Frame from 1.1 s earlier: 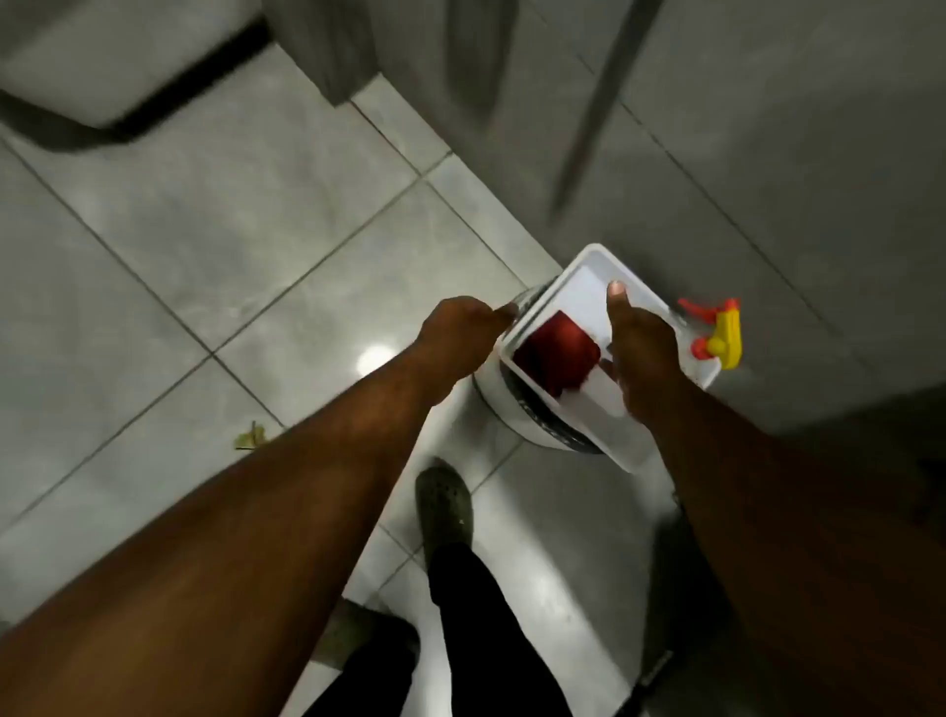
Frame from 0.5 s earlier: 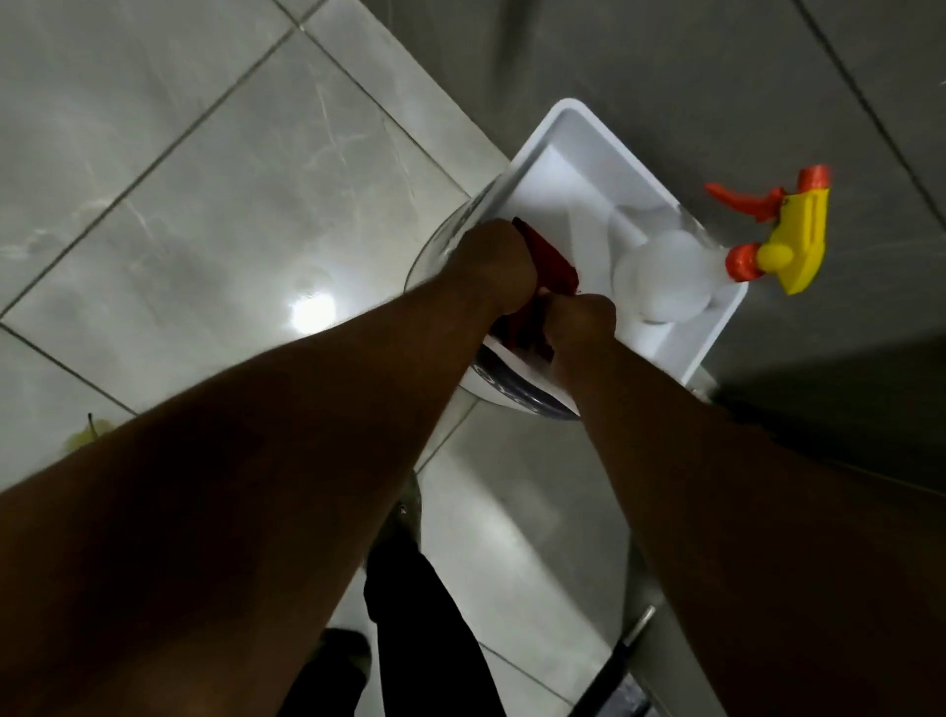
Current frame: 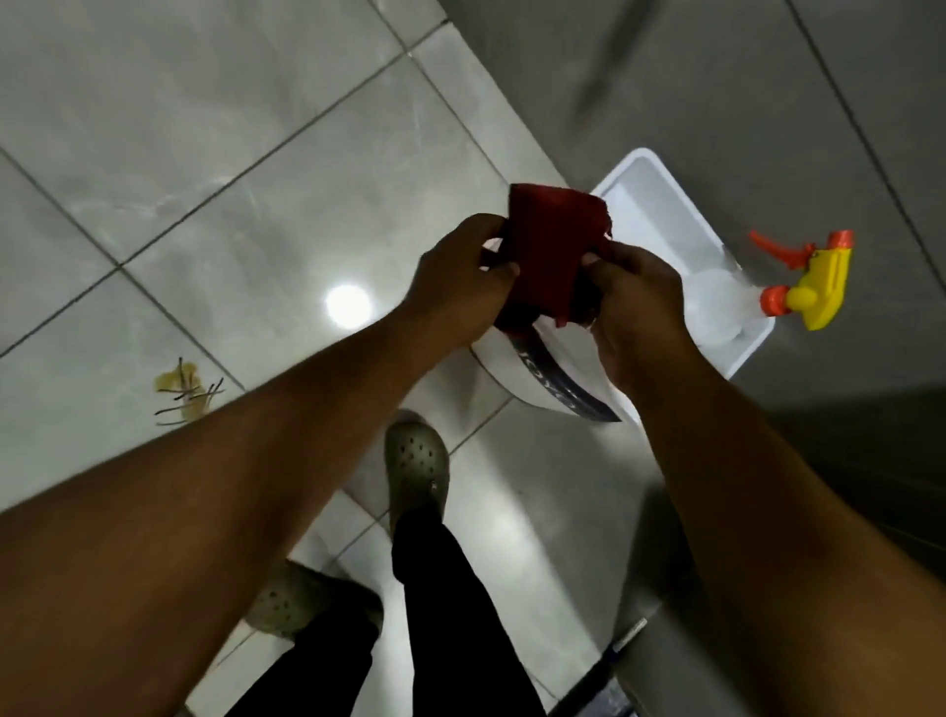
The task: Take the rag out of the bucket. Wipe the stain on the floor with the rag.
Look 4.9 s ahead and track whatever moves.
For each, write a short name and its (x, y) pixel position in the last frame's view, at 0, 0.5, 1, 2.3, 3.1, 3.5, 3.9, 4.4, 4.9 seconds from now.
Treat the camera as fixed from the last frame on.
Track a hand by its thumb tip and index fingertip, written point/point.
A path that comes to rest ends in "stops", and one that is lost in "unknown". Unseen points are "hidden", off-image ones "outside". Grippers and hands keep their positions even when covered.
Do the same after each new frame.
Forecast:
folded red rag: (551, 253) (61, 456) (151, 464) (128, 443) (58, 454) (148, 349) (96, 401) (230, 387) (153, 443)
left hand: (514, 262)/(511, 225) (67, 484)/(61, 460) (83, 510)/(64, 491) (133, 504)/(67, 502) stops
right hand: (581, 260)/(573, 247) (123, 408)/(99, 425) (175, 429)/(163, 435) (154, 483)/(141, 429) (68, 501)/(64, 443) (169, 373)/(170, 318) (92, 437)/(110, 381) (214, 402)/(253, 357) (188, 487)/(169, 436)

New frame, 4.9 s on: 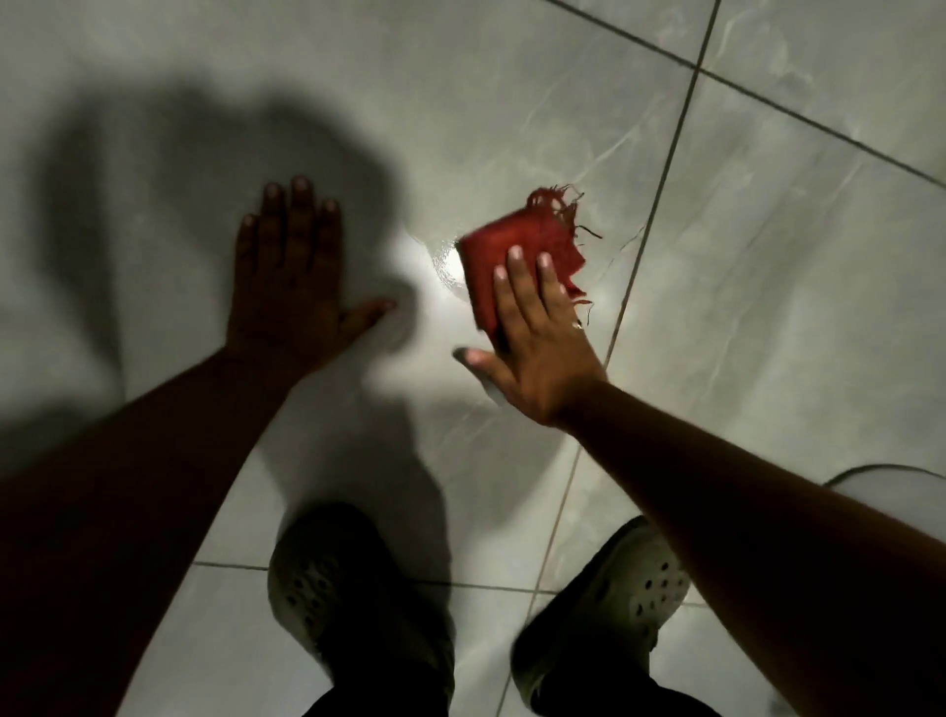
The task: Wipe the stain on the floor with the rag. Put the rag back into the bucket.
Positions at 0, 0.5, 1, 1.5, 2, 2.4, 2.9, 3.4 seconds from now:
folded red rag: (519, 271) (661, 264) (560, 185) (517, 260) (670, 241) (537, 278) (545, 301) outside
left hand: (388, 295)/(325, 198) (389, 292)/(325, 195) (386, 295)/(324, 200) (389, 297)/(327, 199) (389, 296)/(325, 202) (368, 276)/(320, 213) (525, 300)/(507, 286) outside
right hand: (465, 351)/(507, 272) (585, 196)/(655, 231) (515, 253)/(560, 181) (453, 335)/(498, 262) (579, 172)/(650, 216) (493, 310)/(525, 271) (576, 291)/(583, 309) outside

